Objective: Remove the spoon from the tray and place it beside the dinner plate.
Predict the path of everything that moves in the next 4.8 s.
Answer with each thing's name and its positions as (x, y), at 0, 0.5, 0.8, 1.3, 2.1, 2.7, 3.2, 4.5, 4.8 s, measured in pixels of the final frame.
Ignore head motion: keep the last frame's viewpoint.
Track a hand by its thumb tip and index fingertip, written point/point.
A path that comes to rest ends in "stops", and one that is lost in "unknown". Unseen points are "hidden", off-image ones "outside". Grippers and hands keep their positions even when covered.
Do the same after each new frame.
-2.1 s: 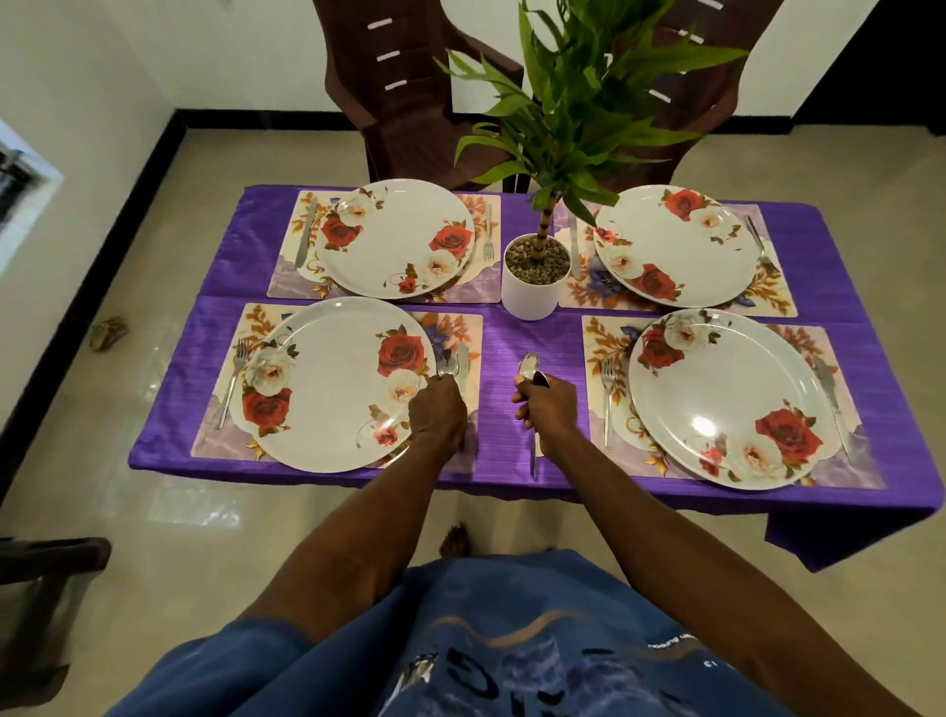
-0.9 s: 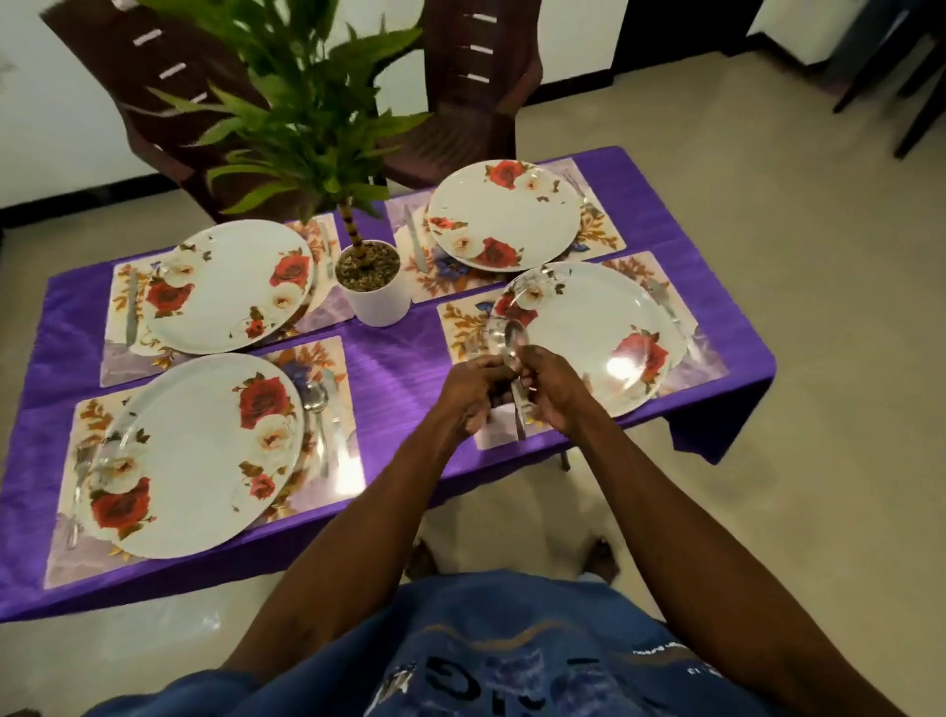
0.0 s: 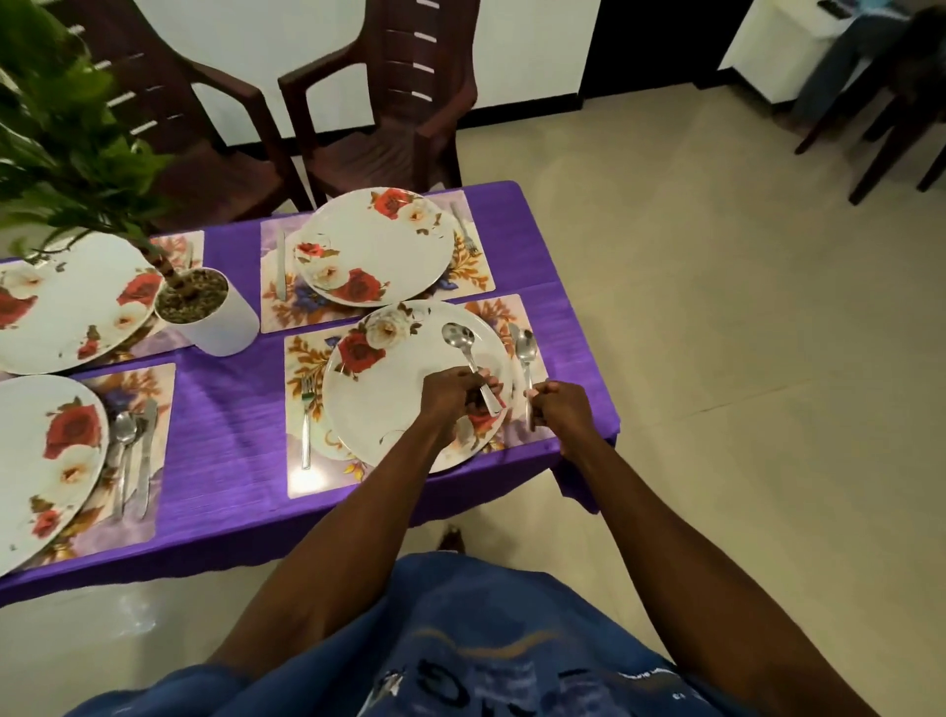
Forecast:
steel spoon: (528, 373) (511, 359) stops
steel spoon: (475, 367) (462, 363) (464, 370) (458, 376) (463, 371) (592, 322) (690, 258) (444, 83) (421, 78)
steel spoon: hidden hidden hidden hidden (452, 361) (586, 325) (685, 256) (448, 90) (424, 83)
left hand: (489, 377)/(490, 376) (472, 371)/(476, 375) (474, 378)/(478, 378) (465, 388)/(466, 386) (468, 378)/(472, 380) (594, 331)/(593, 328) (685, 268)/(702, 271) (451, 83)/(449, 90) (428, 78)/(427, 80)
right hand: (533, 398)/(527, 397) (524, 378)/(516, 375) (523, 375)/(515, 375) (518, 372)/(516, 376) (516, 378)/(516, 381) (611, 316)/(607, 315) (713, 261)/(705, 264) (444, 77)/(445, 81) (425, 83)/(422, 82)

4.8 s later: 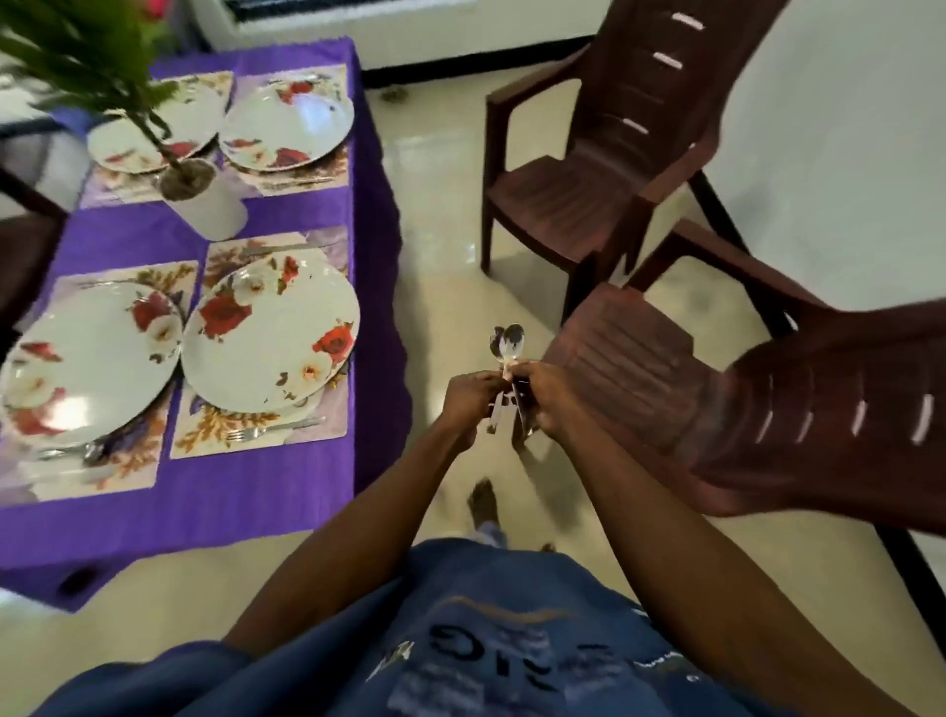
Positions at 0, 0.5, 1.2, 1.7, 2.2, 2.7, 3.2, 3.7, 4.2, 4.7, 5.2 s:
steel spoon: (514, 374) (430, 290) (282, 239) (283, 246) (289, 259) (291, 265) (289, 258) (295, 257) (288, 259) (287, 254) (283, 253)
steel spoon: (497, 377) (375, 289) (239, 269) (256, 258) (251, 275) (252, 279) (255, 282) (257, 283) (254, 289) (256, 289) (265, 246)
left hand: (509, 383)/(516, 384) (382, 292)/(391, 294) (260, 281)/(257, 271) (271, 263)/(269, 257) (259, 276)/(260, 273) (261, 281)/(262, 276) (261, 284)/(265, 278) (267, 287)/(266, 279) (262, 292)/(263, 288) (263, 291)/(264, 287) (271, 248)/(273, 243)
right hand: (507, 381)/(502, 374) (430, 288)/(425, 287) (286, 235)/(274, 235) (292, 236)/(295, 241) (280, 246)/(284, 254) (281, 252)/(283, 258) (294, 250)/(298, 249) (274, 250)/(265, 255) (273, 243)/(265, 253) (270, 238)/(263, 253) (285, 215)/(286, 226)

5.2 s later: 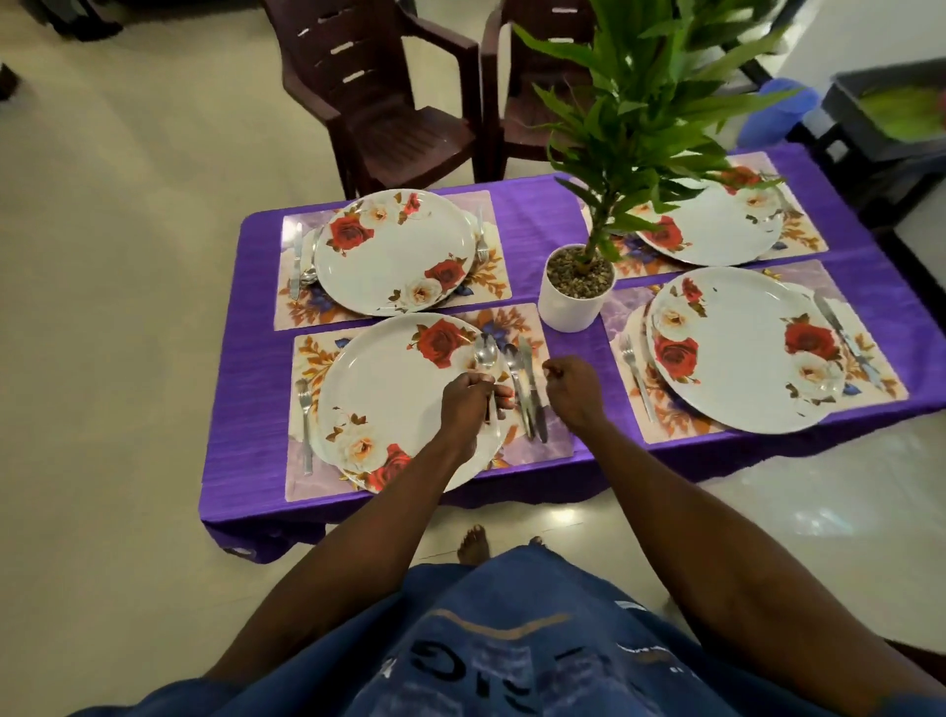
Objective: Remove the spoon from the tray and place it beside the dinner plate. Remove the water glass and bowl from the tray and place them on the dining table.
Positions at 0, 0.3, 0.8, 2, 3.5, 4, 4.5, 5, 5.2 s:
steel spoon: (489, 375) (595, 384) (822, 382) (871, 323) (850, 330) (855, 350) (855, 350) hidden hidden
left hand: (487, 383)/(497, 382) (599, 384)/(598, 387) (821, 382)/(831, 388) (846, 286)/(847, 295) (828, 302)/(824, 310) (902, 262)/(902, 277) outside outside outside
right hand: (556, 380)/(545, 382) (634, 386)/(620, 390) (836, 357)/(820, 363) (881, 306)/(876, 323) (866, 313)/(859, 322) (942, 261)/(930, 274) outside outside outside

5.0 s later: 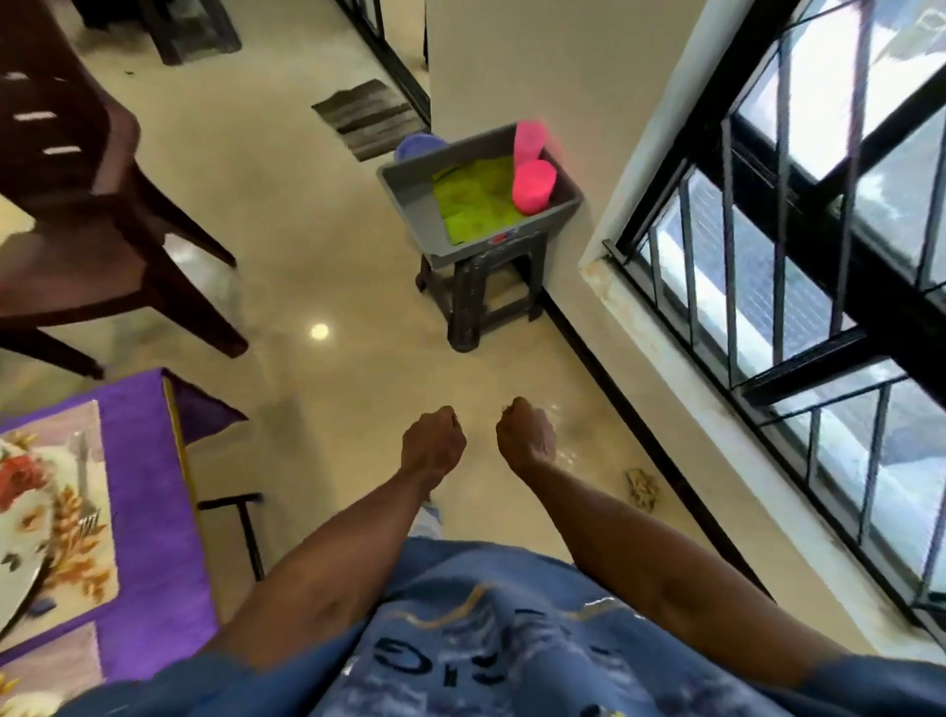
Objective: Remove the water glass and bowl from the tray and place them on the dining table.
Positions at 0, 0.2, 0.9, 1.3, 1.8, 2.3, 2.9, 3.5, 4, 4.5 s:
pink plastic cup: (529, 143) (529, 143) (529, 143) (529, 143) (528, 144) (518, 142) (496, 146) (356, 229) (237, 229) (93, 255)
pink plastic cup: hidden hidden hidden hidden hidden hidden hidden (339, 208) (246, 223) (133, 241)
pink plastic cup: hidden hidden hidden hidden hidden hidden hidden (336, 207) (249, 220) (146, 237)
pink plastic cup: hidden hidden hidden hidden hidden hidden hidden (332, 204) (252, 216) (157, 233)
left hand: (450, 421)/(449, 426) (431, 355)/(430, 360) (432, 195)/(429, 203) (459, 133)/(455, 144) (477, 124)/(479, 132) (463, 126)/(464, 131) (465, 153)/(493, 141) (325, 207)/(359, 228) (219, 224)/(227, 251) (64, 231)/(66, 270)
right hand: (508, 410)/(511, 419) (501, 350)/(501, 358) (498, 197)/(498, 209) (521, 151)/(523, 162) (505, 144)/(529, 140) (503, 137)/(508, 142) (471, 130)/(482, 138) (346, 236)/(354, 244) (204, 224)/(210, 222) (57, 251)/(81, 259)

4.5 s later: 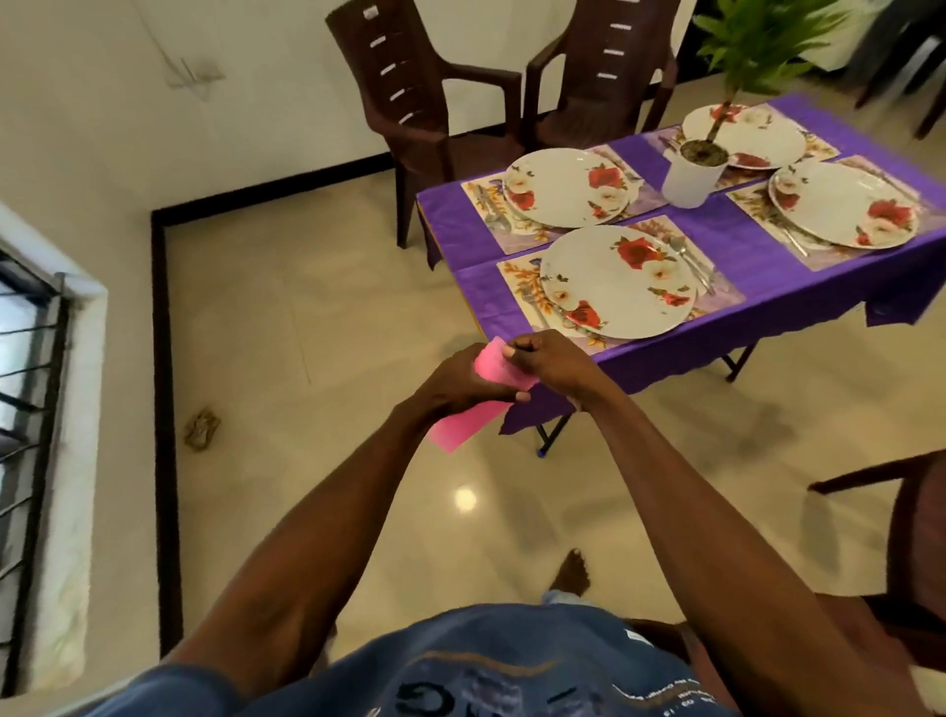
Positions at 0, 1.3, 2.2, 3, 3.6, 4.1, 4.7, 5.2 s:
pink plastic cup: (497, 373) (708, 161) (658, 198) stops
pink plastic cup: (476, 402) (647, 241) (654, 257) (674, 255) (770, 232) (899, 195) (913, 126) (885, 107)
pink plastic cup: (469, 412) (654, 239) (673, 251) (690, 250) (779, 231) (912, 196) (909, 151) (875, 157)
pink plastic cup: (461, 421) (652, 245) (675, 257) (691, 256) (776, 238) (909, 202) (907, 158) (877, 162)
left hand: (528, 394)/(517, 362) (679, 198)/(663, 213) (675, 207)/(653, 229) (694, 206)/(677, 229) (804, 188)/(787, 224) (931, 151)/(920, 181) (940, 112)/(910, 142) (875, 121)/(861, 141)
right hand: (503, 346)/(503, 366) (720, 153)/(732, 155) (663, 205)/(670, 179) (698, 199)/(696, 194) (807, 191)/(801, 195) (932, 152)/(943, 152) (938, 98)/(938, 101) (901, 99)/(912, 83)

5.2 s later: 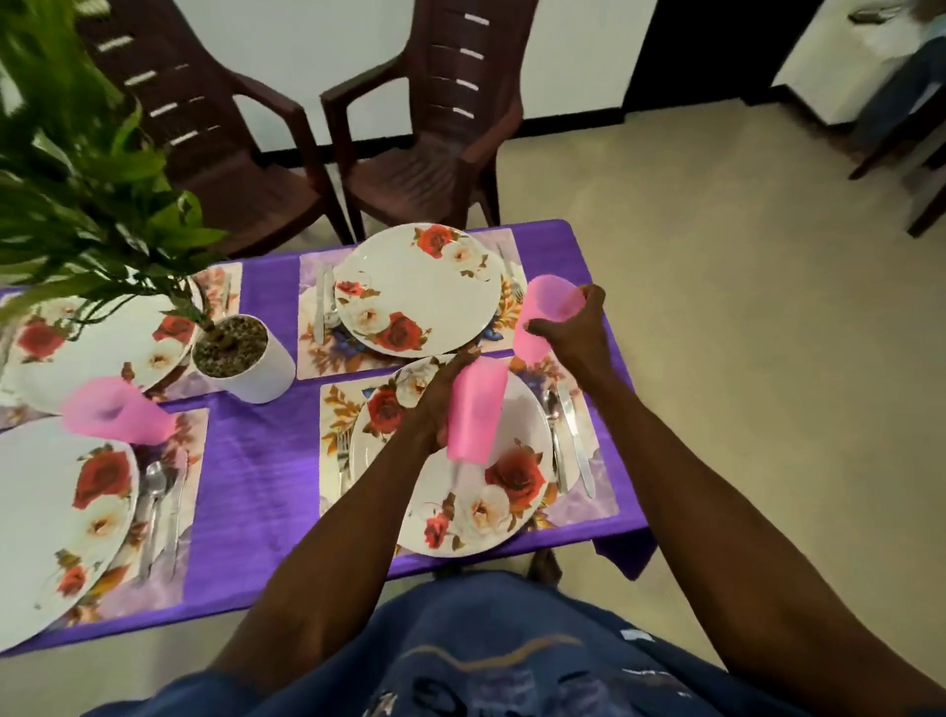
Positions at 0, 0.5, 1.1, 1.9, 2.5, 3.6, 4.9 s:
pink plastic cup: (545, 316) (538, 333) (536, 337) stops
pink plastic cup: (476, 407) (486, 428) (482, 426) (620, 427) (807, 372) (625, 101) (346, 178)
pink plastic cup: (475, 417) (487, 439) (482, 437) (617, 439) (800, 385) (628, 134) hidden
left hand: (474, 354)/(485, 367) (484, 377)/(493, 387) (467, 374)/(481, 380) (629, 388)/(631, 404) (825, 328)/(806, 365) (627, 95)/(624, 122) unknown
right hand: (526, 324)/(574, 292) (528, 354)/(558, 311) (519, 369)/(565, 310) (646, 382)/(639, 375) (831, 337)/(819, 343) (627, 85)/(634, 76) (348, 157)/(324, 187)

